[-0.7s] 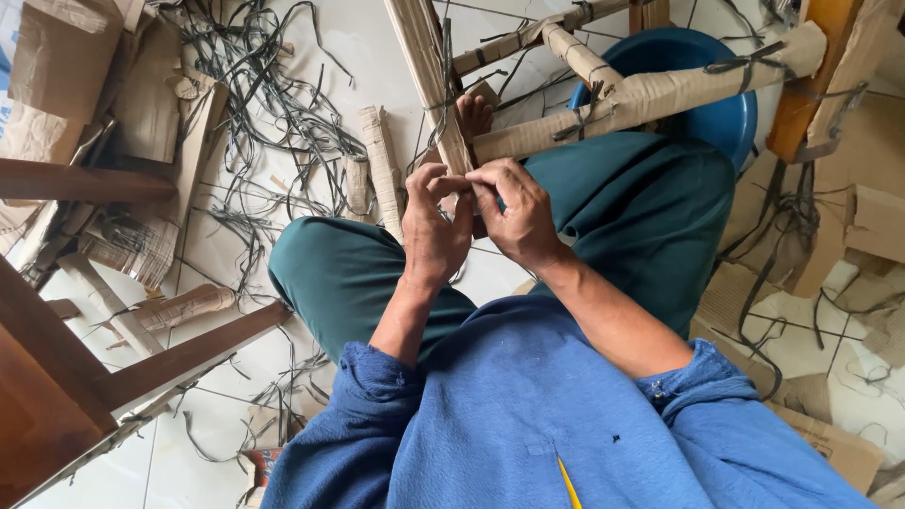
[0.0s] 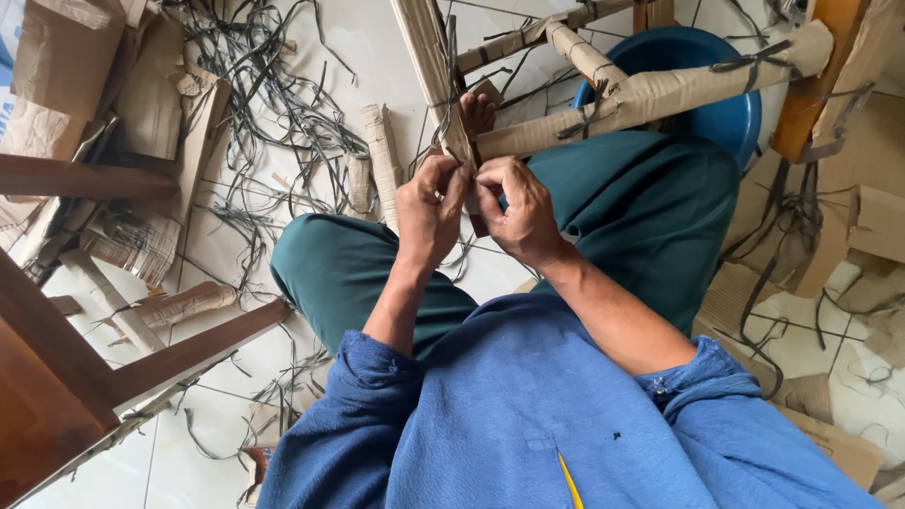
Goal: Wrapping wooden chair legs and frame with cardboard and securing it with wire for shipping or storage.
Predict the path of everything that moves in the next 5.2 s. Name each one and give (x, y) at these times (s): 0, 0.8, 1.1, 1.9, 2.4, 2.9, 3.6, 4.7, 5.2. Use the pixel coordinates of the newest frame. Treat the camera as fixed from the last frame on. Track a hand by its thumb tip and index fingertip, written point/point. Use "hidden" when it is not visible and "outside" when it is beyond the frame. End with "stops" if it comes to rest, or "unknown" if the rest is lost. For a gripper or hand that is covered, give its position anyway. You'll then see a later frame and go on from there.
left hand: (469, 169)/(467, 174) (468, 195)/(438, 160) (464, 196)/(427, 163) (458, 193)/(455, 190) (468, 185)/(459, 182) (463, 184)/(464, 189) (452, 190)/(454, 198) (509, 195)/(475, 163) (493, 224)/(483, 205)
right hand: (476, 181)/(476, 179) (463, 183)/(464, 177) (464, 182)/(466, 179) (463, 178)/(475, 186) (464, 177)/(473, 185) (466, 178)/(478, 183) (490, 182)/(497, 183) (544, 157)/(539, 159) (579, 41)/(621, 107)

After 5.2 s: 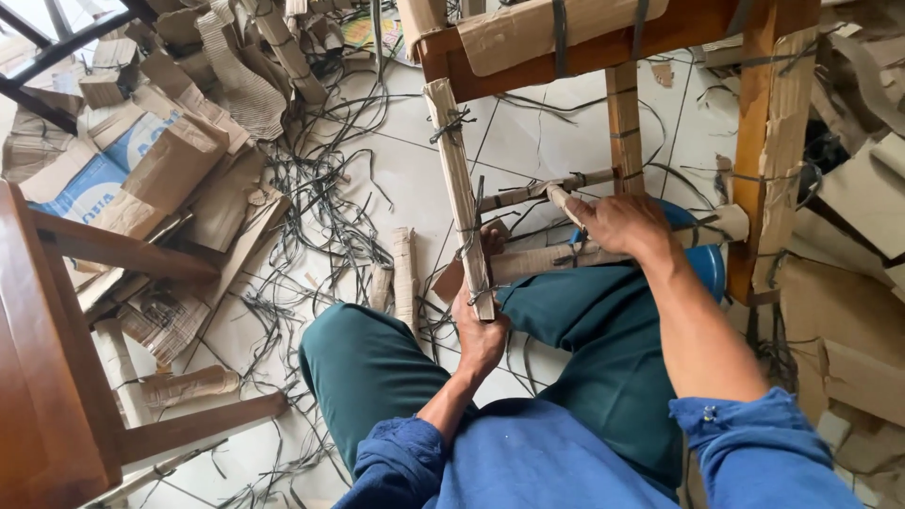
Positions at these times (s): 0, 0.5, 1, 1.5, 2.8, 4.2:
wooden chair wrapped in cardboard: (568, 202) (573, 201) (571, 197) (560, 183) (563, 188) (561, 191)
left hand: (500, 316)/(493, 298) (493, 308)/(479, 277) (494, 309)/(487, 291) (492, 307)/(475, 273) (495, 298)/(483, 288) (490, 295)/(462, 250)
right hand: (572, 189)/(605, 237) (572, 206)/(584, 212) (571, 201)/(587, 203) (564, 192)/(581, 193) (579, 195)/(587, 186) (625, 218)/(630, 206)

